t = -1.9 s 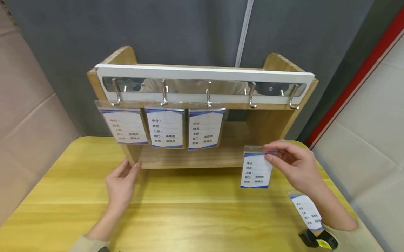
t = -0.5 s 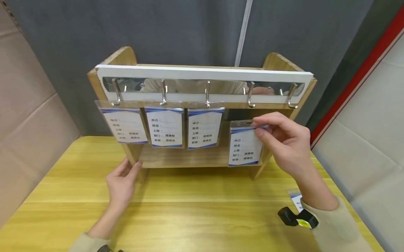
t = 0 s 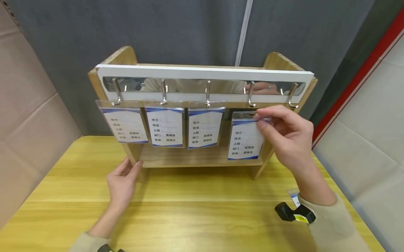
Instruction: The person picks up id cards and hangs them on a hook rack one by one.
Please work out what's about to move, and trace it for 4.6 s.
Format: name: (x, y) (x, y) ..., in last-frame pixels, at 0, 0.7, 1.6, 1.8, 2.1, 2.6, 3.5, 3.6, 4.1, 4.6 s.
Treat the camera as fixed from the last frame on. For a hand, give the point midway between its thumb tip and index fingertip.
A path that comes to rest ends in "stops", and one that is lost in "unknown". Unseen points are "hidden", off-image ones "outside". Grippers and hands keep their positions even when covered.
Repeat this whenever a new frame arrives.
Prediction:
blue and white ID card in clear sleeve: (246, 137) (247, 131) (249, 133) (249, 133) (250, 133) (245, 131) (243, 125) stops
right hand: (261, 117) (264, 107) (262, 107) (262, 107) (261, 107) (257, 106) (268, 110) (271, 110) (286, 125) (303, 141)

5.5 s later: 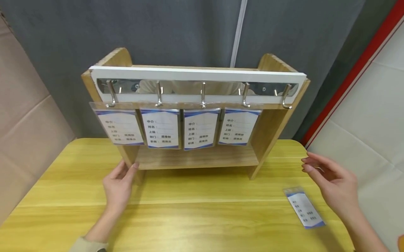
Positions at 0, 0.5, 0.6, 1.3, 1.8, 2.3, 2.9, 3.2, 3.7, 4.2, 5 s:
right hand: (310, 162) (308, 170) (305, 172) (300, 179) (301, 187) (301, 190) (300, 194) stops

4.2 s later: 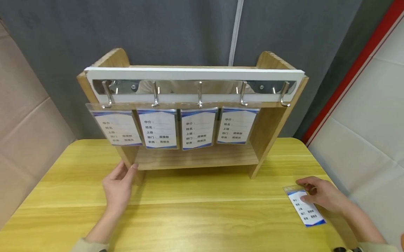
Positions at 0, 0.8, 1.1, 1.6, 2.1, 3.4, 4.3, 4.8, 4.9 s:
blue and white ID card in clear sleeve: (305, 206) (305, 206) (303, 206) (304, 206) (304, 207) (292, 192) (287, 182) (283, 175) (283, 174)
right hand: (300, 193) (300, 192) (301, 191) (302, 194) (302, 193) (303, 180) (299, 169) (297, 161) (297, 160)

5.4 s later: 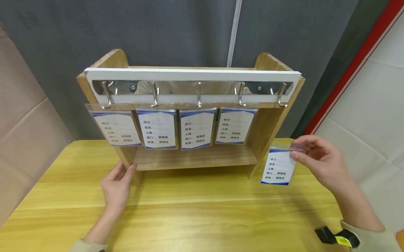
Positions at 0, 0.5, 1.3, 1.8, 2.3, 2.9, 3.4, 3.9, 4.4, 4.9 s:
blue and white ID card in clear sleeve: (279, 165) (279, 153) (277, 140) (276, 134) (275, 131) (278, 133) (282, 135) (274, 130) (271, 126) (269, 125)
right hand: (295, 151) (295, 138) (297, 123) (297, 117) (296, 113) (296, 110) (296, 110) (290, 109) stops

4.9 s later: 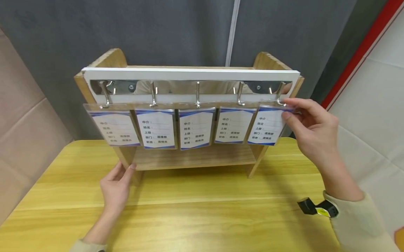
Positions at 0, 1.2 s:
right hand: (287, 108) (301, 117)

